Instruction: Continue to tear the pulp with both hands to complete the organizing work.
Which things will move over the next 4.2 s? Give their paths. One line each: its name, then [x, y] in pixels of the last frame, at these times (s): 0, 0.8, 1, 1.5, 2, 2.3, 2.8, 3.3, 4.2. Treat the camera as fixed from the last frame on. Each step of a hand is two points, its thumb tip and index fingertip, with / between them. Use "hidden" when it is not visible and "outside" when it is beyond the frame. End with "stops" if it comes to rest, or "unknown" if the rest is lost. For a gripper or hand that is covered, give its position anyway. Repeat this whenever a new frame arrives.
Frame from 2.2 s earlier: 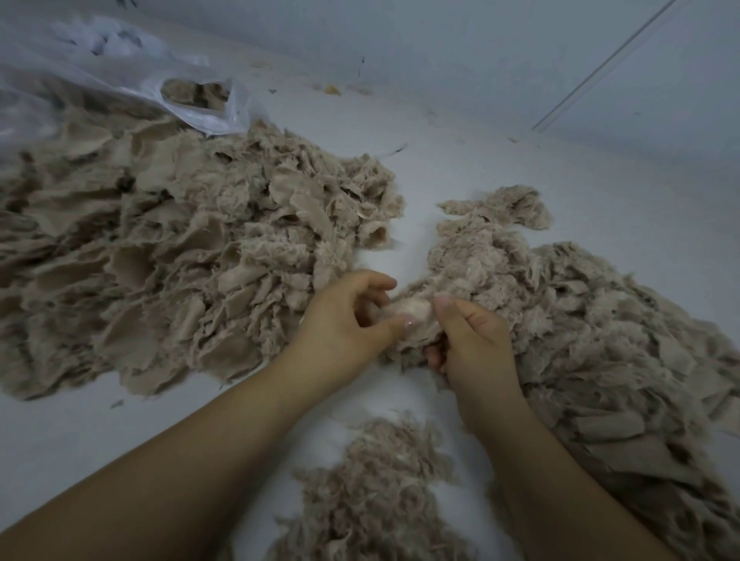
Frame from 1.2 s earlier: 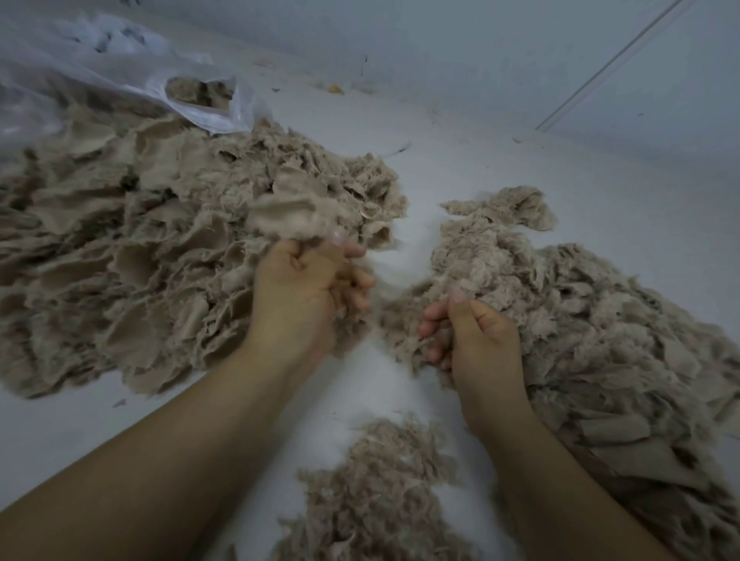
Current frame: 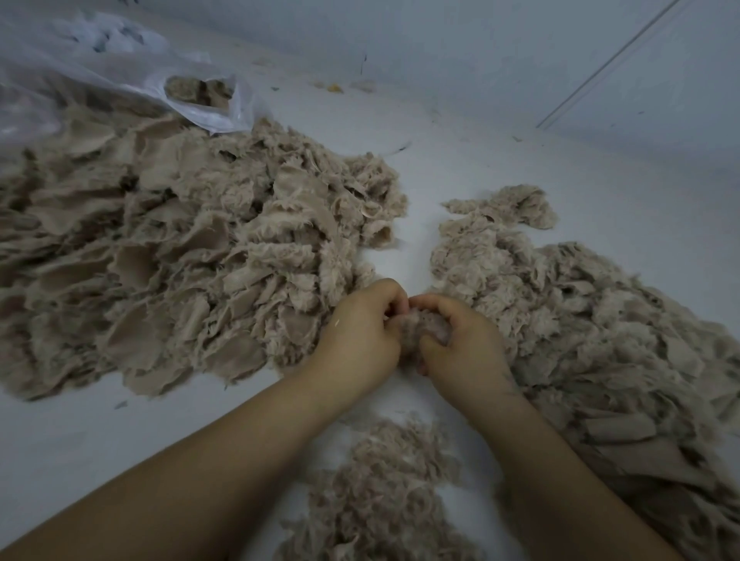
beige frayed pulp piece: [416, 329] [415, 336] [422, 339] [407, 317] [415, 327] [416, 320] [415, 341] [417, 331] [454, 309]
left hand: [391, 314]/[402, 320] [417, 318]/[416, 320] [426, 321]/[428, 324] [408, 315]/[411, 299] [383, 323]/[413, 293] [435, 315]/[438, 291] [369, 268]/[374, 279] [417, 330]/[404, 350] [391, 430]/[381, 414]
right hand: [423, 332]/[407, 298] [422, 328]/[409, 309] [432, 329]/[417, 316] [436, 328]/[416, 305] [420, 304]/[419, 338] [416, 312]/[402, 347] [421, 318]/[405, 355] [430, 307]/[415, 326] [437, 297]/[430, 315]

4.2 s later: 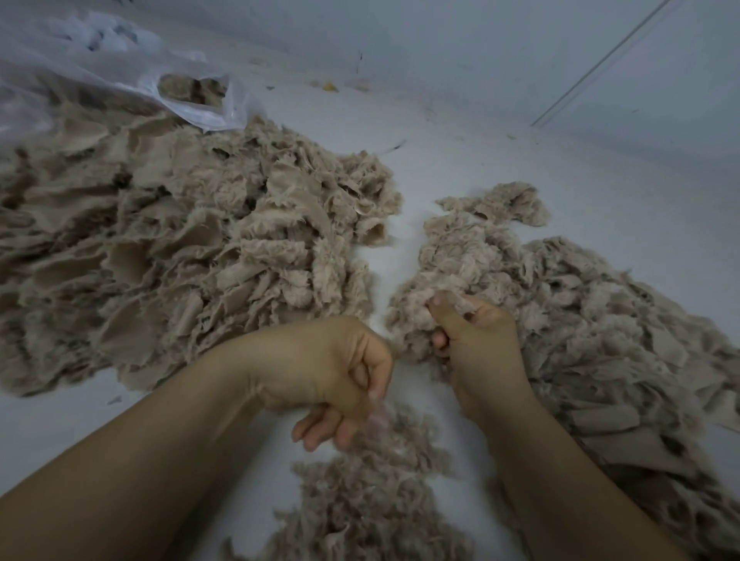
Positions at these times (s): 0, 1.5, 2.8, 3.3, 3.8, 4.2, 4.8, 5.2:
beige frayed pulp piece: hidden [417, 317] [414, 317] [424, 321] [411, 302] [398, 312] [394, 306] [396, 303]
left hand: [383, 420]/[373, 405] [418, 318]/[400, 312] [393, 308]/[403, 318] [427, 330]/[420, 325] [400, 285]/[388, 315] [376, 270]/[371, 304] [366, 284]/[376, 297] [372, 273]/[384, 282]
right hand: [429, 292]/[422, 309] [445, 294]/[423, 287] [450, 296]/[427, 291] [442, 307]/[426, 291] [440, 319]/[415, 325] [429, 330]/[410, 302] [441, 323]/[425, 299] [438, 324]/[428, 275]

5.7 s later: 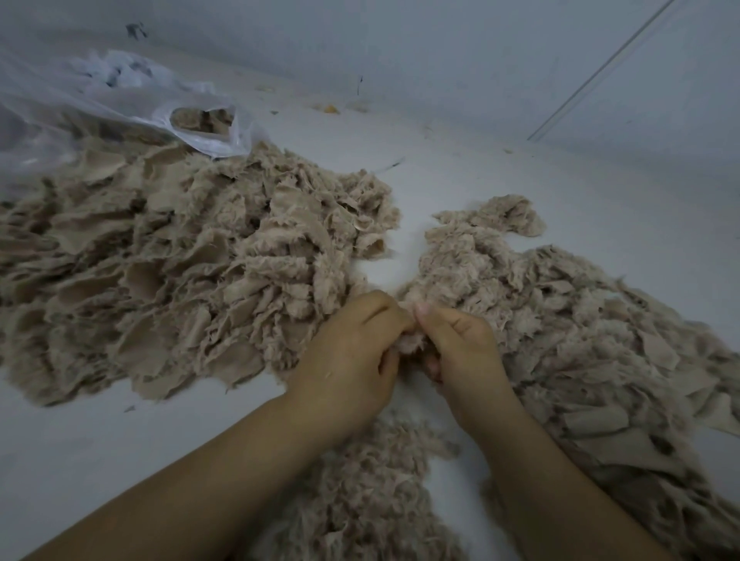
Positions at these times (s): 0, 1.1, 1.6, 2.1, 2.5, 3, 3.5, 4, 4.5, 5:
beige frayed pulp piece: [410, 333] [394, 346] [391, 349] [403, 348] hidden hidden hidden hidden hidden hidden
beige frayed pulp piece: hidden hidden hidden hidden [392, 336] [396, 325] [405, 311] [413, 330] [401, 341] [389, 349]
left hand: [390, 334]/[408, 325] [400, 313]/[384, 297] [356, 294]/[358, 324] [409, 345]/[370, 367] [346, 264]/[339, 253] [389, 317]/[384, 331] [372, 315]/[380, 320] [410, 320]/[387, 321] [394, 322]/[380, 352] [379, 311]/[381, 335]
right hand: [420, 298]/[412, 349] [405, 316]/[398, 317] [400, 319]/[387, 326] [413, 311]/[410, 349] [453, 298]/[421, 316] [414, 314]/[405, 342] [407, 304]/[406, 337] [406, 313]/[396, 336] [402, 321]/[401, 315] [396, 327]/[393, 309]

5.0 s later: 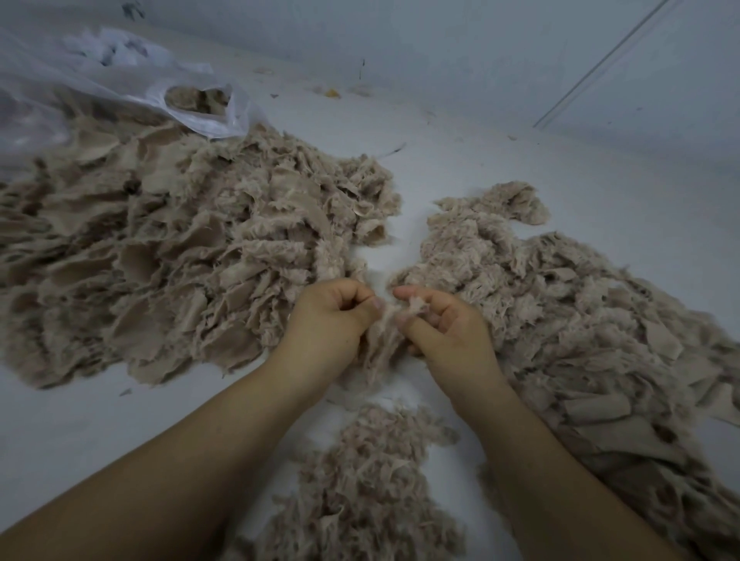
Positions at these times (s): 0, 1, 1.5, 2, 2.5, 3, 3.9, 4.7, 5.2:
beige frayed pulp piece: [387, 335] [407, 329] [404, 319] [409, 325] [403, 326] hidden hidden hidden hidden
beige frayed pulp piece: hidden hidden hidden hidden hidden [403, 299] [406, 311] [413, 314] [407, 310]
left hand: [377, 297]/[379, 322] [426, 351]/[370, 367] [387, 310]/[372, 329] [395, 370]/[379, 351] [403, 331]/[373, 350] [395, 282]/[390, 256] [406, 303]/[405, 316] [398, 312]/[397, 322] [408, 304]/[406, 303]
right hand: [394, 314]/[391, 295] [408, 301]/[399, 304] [398, 307]/[393, 318] [410, 302]/[413, 332] [399, 308]/[417, 344] [432, 292]/[406, 290] [427, 293]/[399, 298] [428, 309]/[407, 285] [412, 304]/[406, 311]

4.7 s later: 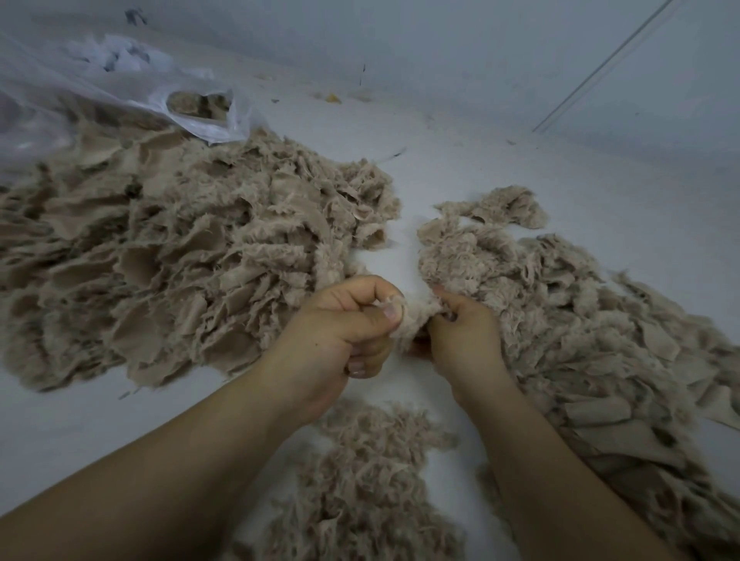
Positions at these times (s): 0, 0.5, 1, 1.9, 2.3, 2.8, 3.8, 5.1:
beige frayed pulp piece: [413, 317] [407, 313] [395, 305] [393, 324] [386, 319] [378, 303] [247, 216] [247, 216]
beige frayed pulp piece: hidden hidden hidden hidden hidden hidden [419, 309] [387, 317]
left hand: [398, 314]/[397, 324] [408, 307]/[406, 306] [374, 290]/[365, 318] [373, 298]/[387, 307] [386, 302]/[391, 329] [369, 289]/[370, 319] [395, 305]/[401, 320] [379, 301]/[384, 315]
right hand: [428, 312]/[407, 289] [412, 307]/[406, 314] [411, 307]/[416, 285] [404, 312]/[394, 308] [395, 305]/[394, 301] [401, 309]/[401, 303] [437, 284]/[411, 293] [402, 319]/[393, 294]

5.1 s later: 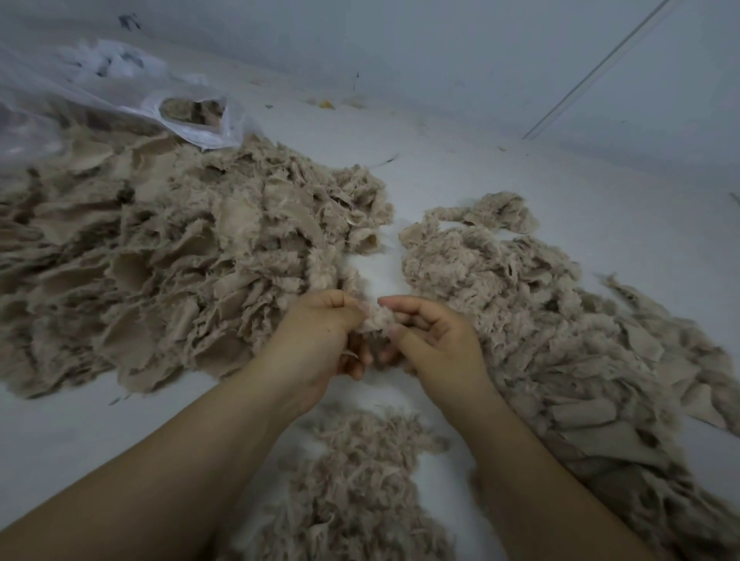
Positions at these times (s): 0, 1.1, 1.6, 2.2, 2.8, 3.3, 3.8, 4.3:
beige frayed pulp piece: [377, 323] [379, 326] [389, 337] [389, 314] [383, 324] [386, 319] [385, 343] [377, 329]
left hand: [369, 307]/[374, 321] [375, 306]/[377, 306] [361, 319]/[359, 298] [343, 293]/[352, 311] [376, 300]/[378, 322] [366, 302]/[370, 325] [384, 333]/[366, 364] [324, 277]/[322, 317]
right hand: [392, 325]/[383, 300] [388, 315]/[378, 322] [400, 313]/[393, 315] [408, 301]/[397, 317] [405, 303]/[398, 313] [414, 301]/[403, 317] [399, 312]/[389, 330] [409, 313]/[402, 331]

